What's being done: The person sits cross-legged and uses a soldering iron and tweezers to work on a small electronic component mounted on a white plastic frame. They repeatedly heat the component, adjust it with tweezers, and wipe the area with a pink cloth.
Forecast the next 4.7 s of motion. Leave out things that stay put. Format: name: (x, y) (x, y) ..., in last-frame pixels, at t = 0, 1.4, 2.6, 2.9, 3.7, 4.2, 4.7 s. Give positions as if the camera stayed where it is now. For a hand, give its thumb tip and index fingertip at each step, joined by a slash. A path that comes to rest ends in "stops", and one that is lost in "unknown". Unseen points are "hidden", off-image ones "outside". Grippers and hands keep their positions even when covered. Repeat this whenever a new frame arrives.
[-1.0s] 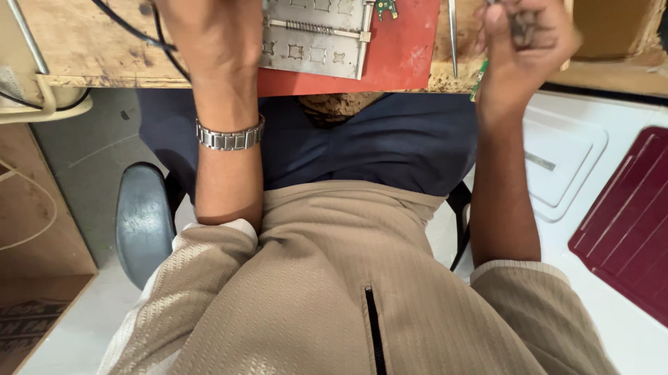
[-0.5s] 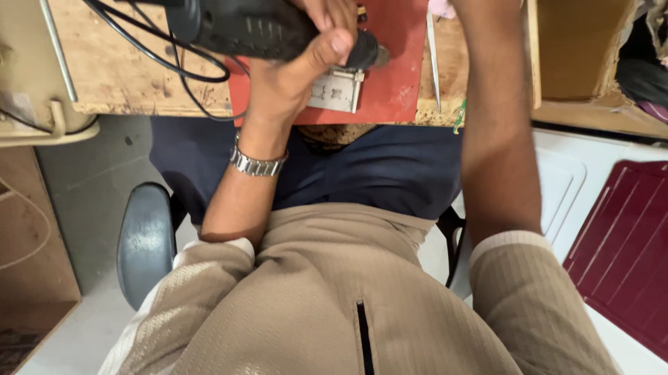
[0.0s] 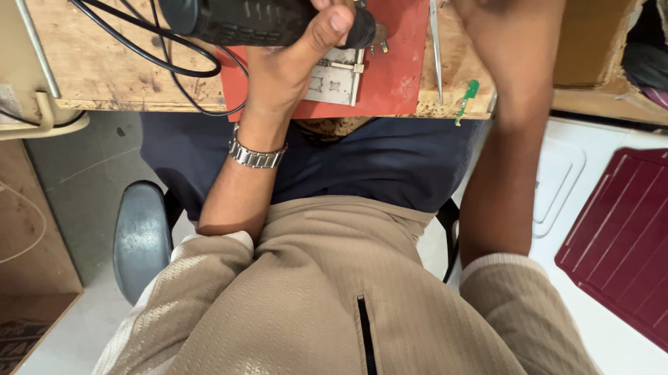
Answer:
metal tweezers: (436, 47) (456, 96) (412, 119) (426, 114) (412, 98) stops
left hand: (343, 18)/(326, 21) (319, 12)/(317, 22) (315, 17)/(315, 29) stops
right hand: (456, 23)/(475, 28) (430, 86)/(429, 80) (395, 103)/(405, 95) (411, 93)/(416, 84) (398, 81)/(400, 72) stops

